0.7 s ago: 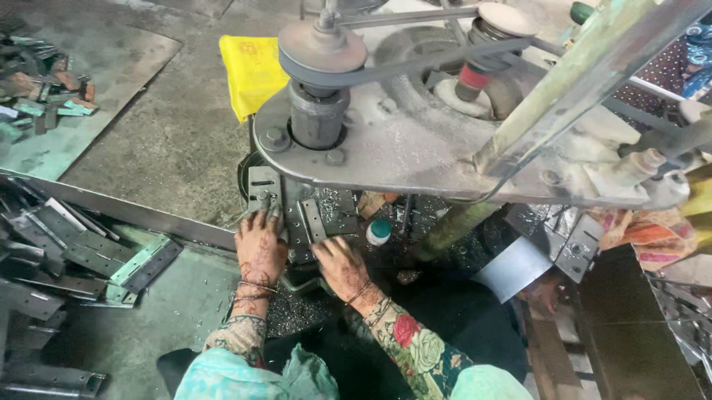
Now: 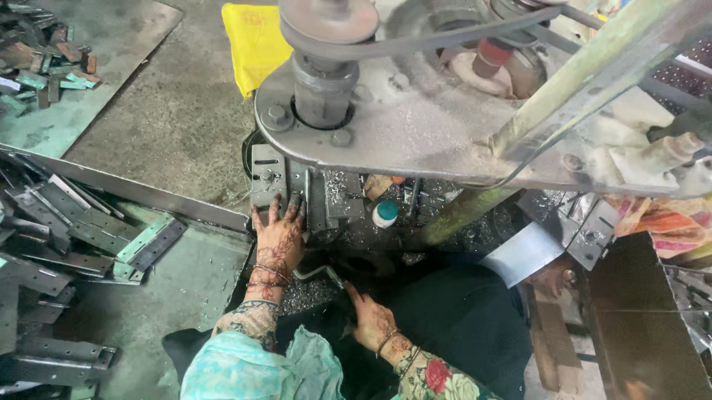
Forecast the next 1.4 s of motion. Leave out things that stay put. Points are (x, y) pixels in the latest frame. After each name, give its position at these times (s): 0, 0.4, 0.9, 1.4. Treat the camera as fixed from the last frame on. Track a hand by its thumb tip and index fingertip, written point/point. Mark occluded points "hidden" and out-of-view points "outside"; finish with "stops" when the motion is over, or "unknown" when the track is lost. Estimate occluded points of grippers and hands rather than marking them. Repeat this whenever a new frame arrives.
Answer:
left hand: (297, 237)/(303, 206) (301, 235)/(296, 209) (298, 227)/(295, 205) (300, 210)/(299, 191)
right hand: (347, 330)/(348, 284) (346, 324)/(347, 281) (342, 331)/(345, 290) (342, 316)/(344, 282)

